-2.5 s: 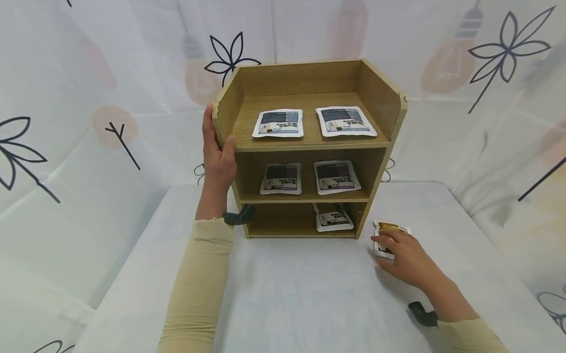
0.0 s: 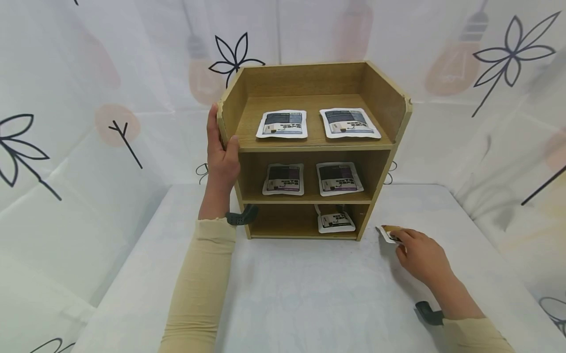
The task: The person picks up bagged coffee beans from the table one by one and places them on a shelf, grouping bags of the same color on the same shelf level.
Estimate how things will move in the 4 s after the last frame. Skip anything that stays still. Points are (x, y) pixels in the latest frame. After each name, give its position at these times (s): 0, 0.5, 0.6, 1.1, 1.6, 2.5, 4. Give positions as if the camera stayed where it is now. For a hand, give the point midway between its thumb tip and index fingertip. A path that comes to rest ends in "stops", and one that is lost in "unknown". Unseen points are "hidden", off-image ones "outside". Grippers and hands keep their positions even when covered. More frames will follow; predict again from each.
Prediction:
white and yellow coffee bag: (392, 234) (393, 229) (391, 229) (388, 232) (385, 236) (355, 235) (298, 226)
right hand: (405, 241) (409, 236) (409, 235) (408, 234) (404, 235) (378, 234) (313, 227)

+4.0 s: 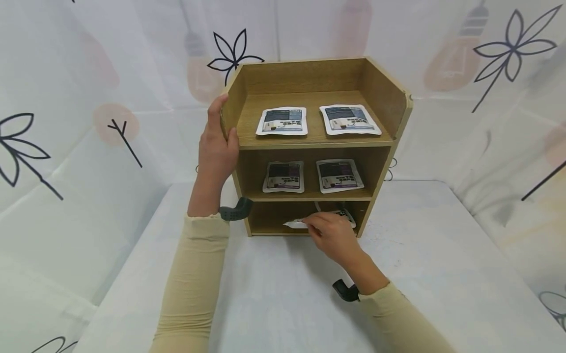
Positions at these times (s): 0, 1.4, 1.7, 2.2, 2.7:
white and yellow coffee bag: (299, 224) (288, 222) (286, 217) stops
right hand: (313, 224) (291, 233) stops

